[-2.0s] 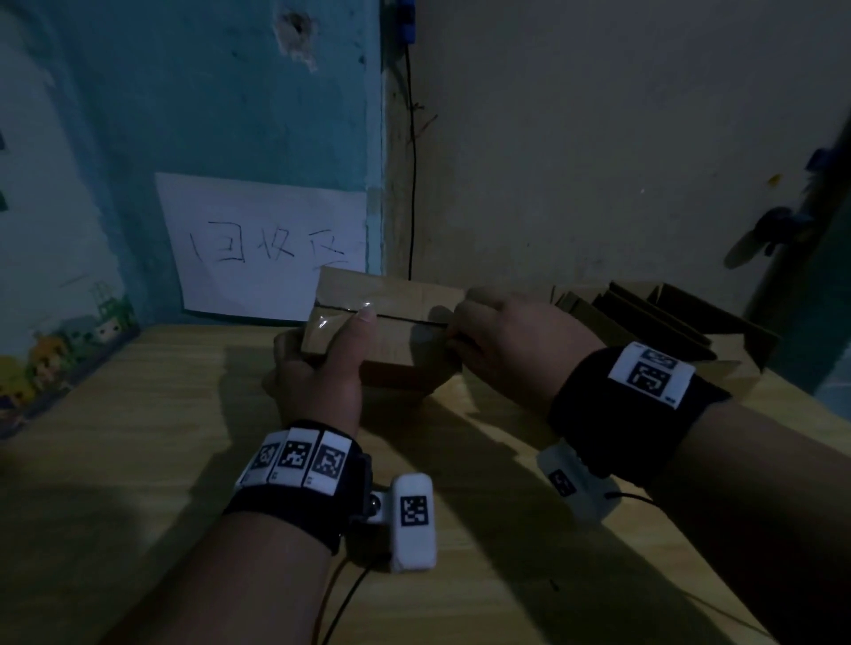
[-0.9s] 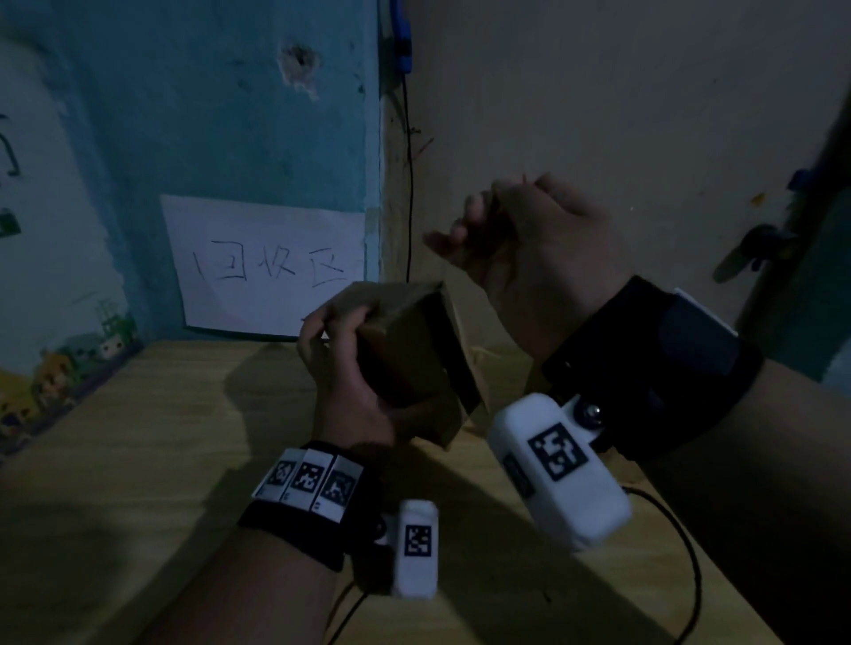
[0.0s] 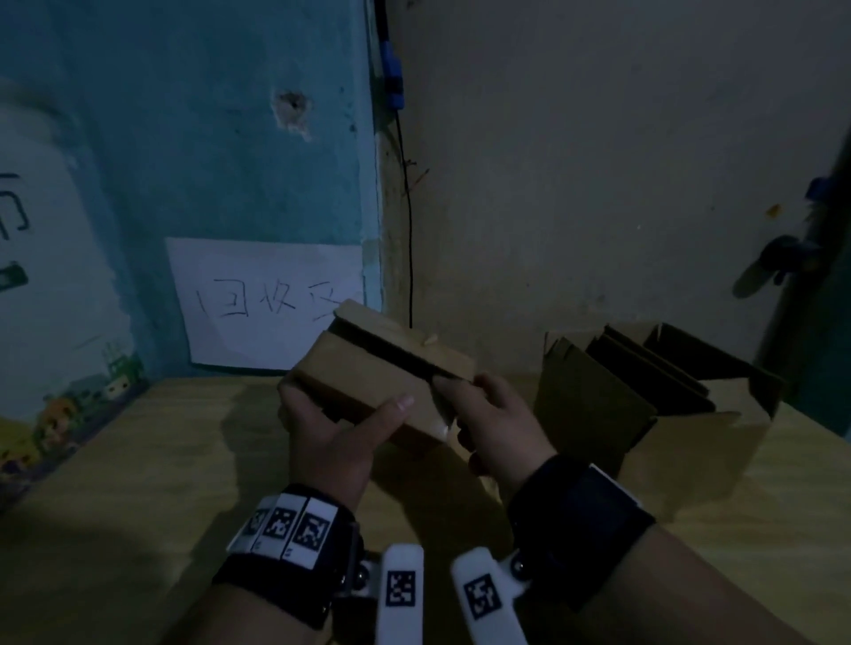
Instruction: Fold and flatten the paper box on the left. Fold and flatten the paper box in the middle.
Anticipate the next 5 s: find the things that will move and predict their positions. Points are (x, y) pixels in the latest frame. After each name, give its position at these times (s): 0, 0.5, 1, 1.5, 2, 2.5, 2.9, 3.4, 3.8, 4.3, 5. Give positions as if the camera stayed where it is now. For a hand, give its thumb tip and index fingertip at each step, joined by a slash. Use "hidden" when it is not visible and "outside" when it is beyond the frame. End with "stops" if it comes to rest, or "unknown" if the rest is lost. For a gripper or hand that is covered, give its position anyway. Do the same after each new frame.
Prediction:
small brown cardboard box: (383, 372) (424, 396) (421, 402) (393, 396) (412, 389) (399, 405) (397, 388) (321, 400) (238, 428) (251, 431) (220, 434)
small brown cardboard box: (638, 419) (638, 419) (638, 419) (638, 419) (638, 419) (638, 419) (638, 419) (638, 419) (638, 419) (638, 419) (687, 437)
left hand: (408, 411)/(327, 356) (431, 420)/(365, 360) (431, 417)/(395, 389) (380, 410)/(371, 387) (329, 376)/(348, 376) (343, 391)/(359, 385) (319, 394)/(339, 386) (217, 407)/(259, 411) (90, 421)/(73, 434) (296, 366)/(288, 366) (594, 405)/(548, 384)
right hand: (441, 371)/(450, 373) (452, 393)/(477, 365) (478, 393)/(476, 382) (474, 398)/(456, 367) (495, 377)/(483, 383) (503, 359)/(474, 373) (469, 382)/(492, 380) (468, 381)/(455, 411) (486, 397)/(461, 410) (529, 420)/(510, 443) (746, 440)/outside

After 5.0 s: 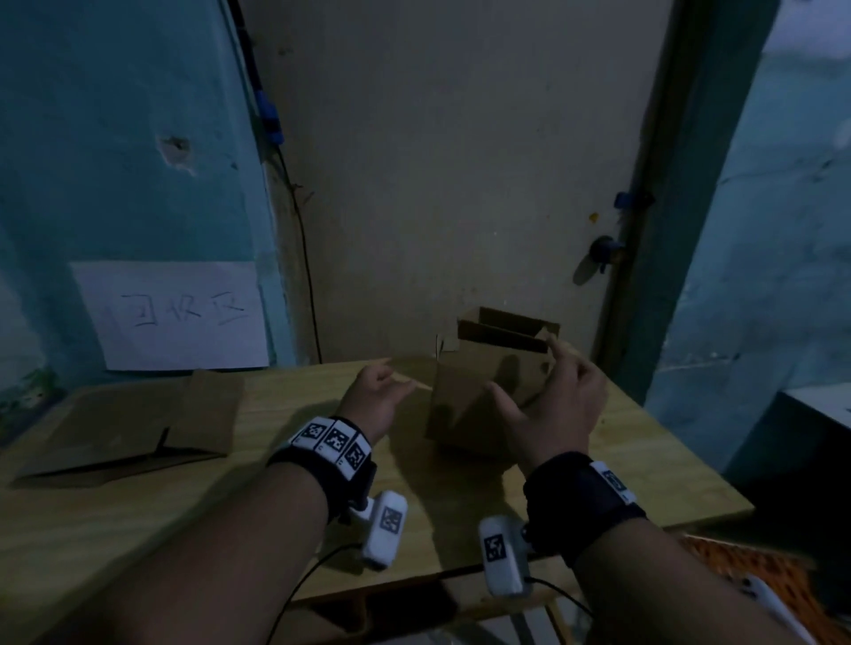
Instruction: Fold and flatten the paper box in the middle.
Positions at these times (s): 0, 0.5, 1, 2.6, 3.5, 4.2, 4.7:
small brown cardboard box: (485, 392) (441, 380) (343, 410) (288, 405) (300, 412) (302, 411) (294, 409)
left hand: (411, 376)/(392, 364) (410, 360)/(389, 369) (299, 384)/(325, 410) (234, 438)/(270, 405) (307, 443)/(273, 394) (300, 443)/(261, 395) (309, 443)/(251, 396)
right hand: (490, 389)/(551, 336) (491, 368)/(501, 351) (399, 415)/(404, 382) (338, 416)/(346, 381) (344, 406)/(334, 413) (360, 412)/(343, 414) (347, 409)/(357, 428)

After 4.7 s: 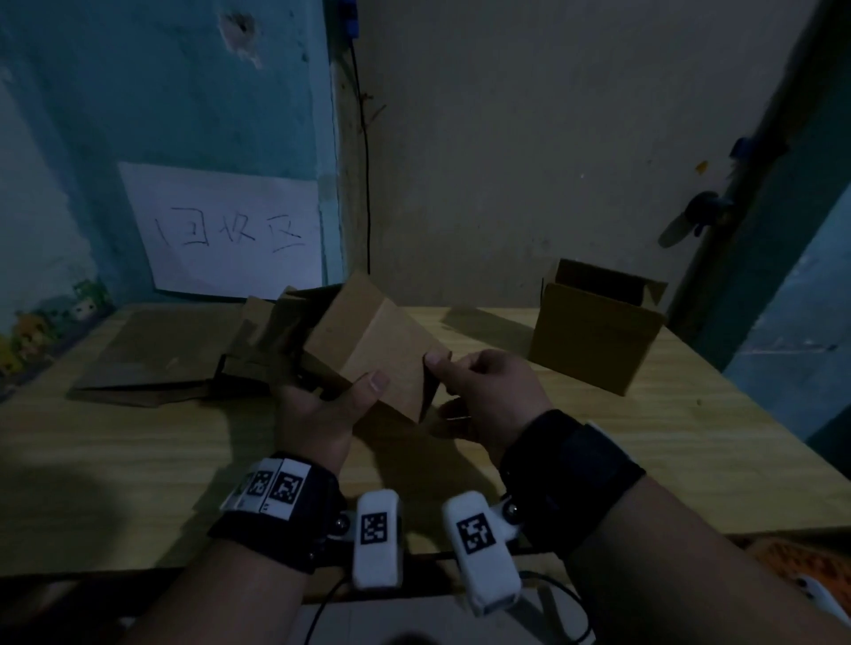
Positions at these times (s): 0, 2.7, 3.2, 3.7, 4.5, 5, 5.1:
small brown cardboard box: (362, 350) hidden (354, 348) (397, 341) (429, 336) (437, 341) (425, 348)
right hand: (432, 355)/(438, 378) (519, 395)/(517, 411) (474, 352)/(480, 335) (455, 382)/(471, 365) (493, 360)/(479, 328) (512, 365)/(490, 330) (509, 361)/(486, 329)

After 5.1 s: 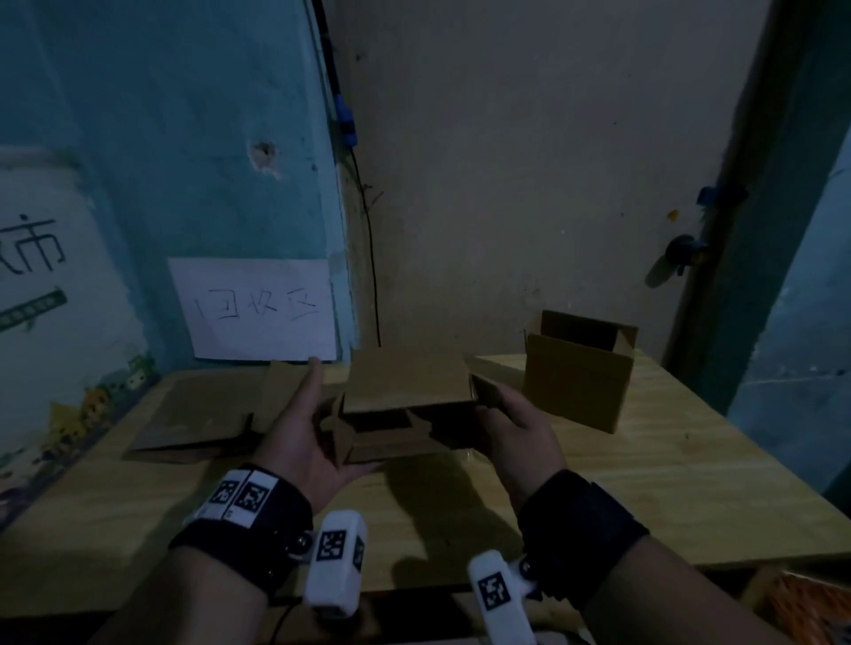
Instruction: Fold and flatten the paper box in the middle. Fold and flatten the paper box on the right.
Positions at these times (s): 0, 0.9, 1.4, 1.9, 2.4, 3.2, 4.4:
small brown cardboard box: (406, 403) (260, 396) (195, 388) (218, 408) (213, 398) (227, 413) (227, 413)
small brown cardboard box: (580, 370) (580, 370) (580, 370) (580, 370) (580, 370) (576, 369) (390, 410)
left hand: (331, 361)/(370, 387) (226, 424)/(230, 409) (179, 361)/(172, 378) (178, 435)/(173, 427) (219, 402)/(197, 410) (458, 369)/(429, 352) (354, 426)/(377, 427)
right hand: (486, 408)/(466, 382) (364, 403)/(378, 373) (267, 390)/(280, 376) (236, 441)/(253, 436) (296, 389)/(294, 376) (596, 379)/(599, 344) (443, 443)/(453, 404)

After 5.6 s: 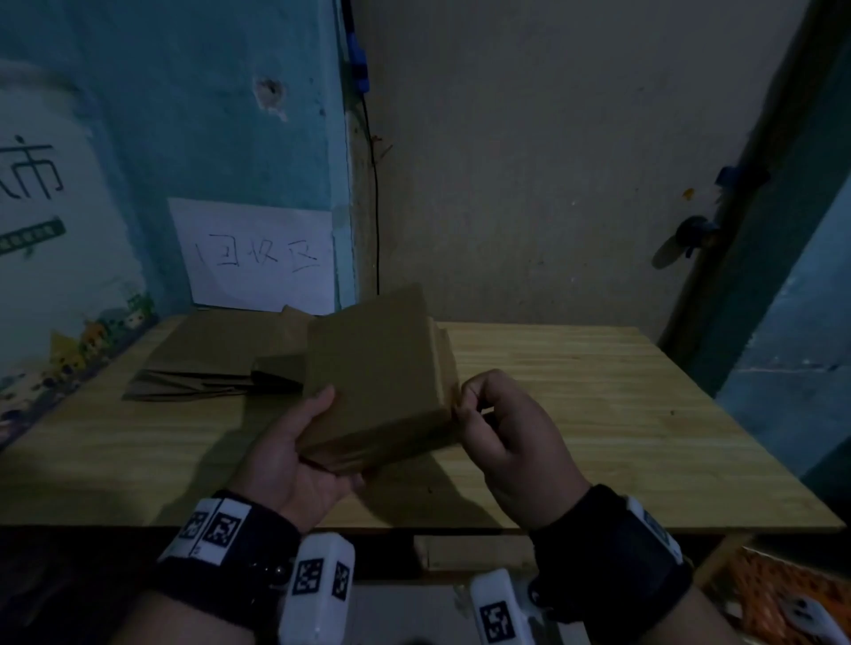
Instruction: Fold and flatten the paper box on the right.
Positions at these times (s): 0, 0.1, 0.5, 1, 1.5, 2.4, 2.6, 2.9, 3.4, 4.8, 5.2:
small brown cardboard box: (376, 379) (364, 377) (372, 381) (360, 379) (364, 380) (336, 347) (327, 352) (313, 361) (324, 359) (362, 362) (364, 371)
strip of clear tape: hidden hidden hidden (429, 402) (455, 384) (401, 410) (403, 415) hidden hidden hidden hidden
left hand: (334, 390)/(356, 394) (321, 386)/(346, 391) (321, 395)/(348, 398) (317, 386)/(348, 390) (343, 405)/(367, 395) (318, 369)/(362, 383) (308, 368)/(353, 387) (280, 375)/(338, 385) (286, 379)/(346, 392) (349, 400)/(370, 388) (371, 410)/(355, 395)
right hand: (460, 412)/(461, 419) (464, 405)/(466, 414) (450, 409)/(449, 409) (458, 409)/(453, 415) (463, 394)/(484, 400) (393, 425)/(416, 422) (399, 427)/(430, 447) (446, 393)/(482, 417) (470, 357)/(484, 343) (425, 391)/(425, 363) (419, 403)/(433, 375)

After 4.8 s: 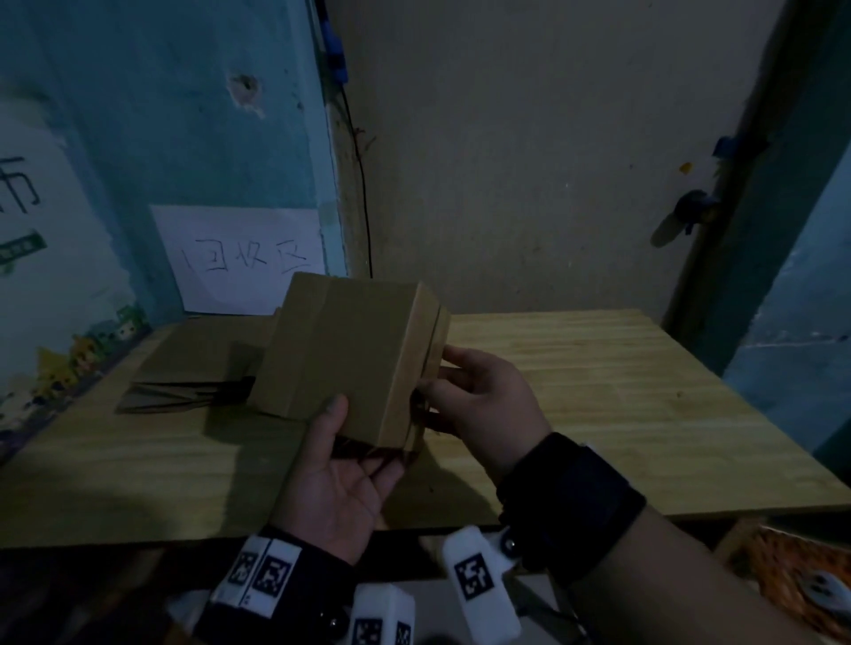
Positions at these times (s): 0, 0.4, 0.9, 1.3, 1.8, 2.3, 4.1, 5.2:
small brown cardboard box: (352, 362) (356, 371) (369, 371) (381, 375) (388, 380) (383, 384) (392, 358) (298, 359)
strip of clear tape: hidden hidden hidden hidden hidden hidden (481, 366) (497, 413)
left hand: (340, 402)/(363, 388) (363, 411)/(349, 396) (372, 418)/(352, 383) (361, 414)/(373, 396) (366, 414)/(374, 397) (345, 404)/(360, 389) (350, 373)/(360, 383) (272, 396)/(295, 394)
right hand: (419, 387)/(417, 359) (413, 401)/(428, 371) (445, 379)/(455, 354) (479, 362)/(466, 344) (491, 366)/(474, 360) (470, 377)/(477, 388) (492, 354)/(471, 360) (493, 433)/(507, 426)

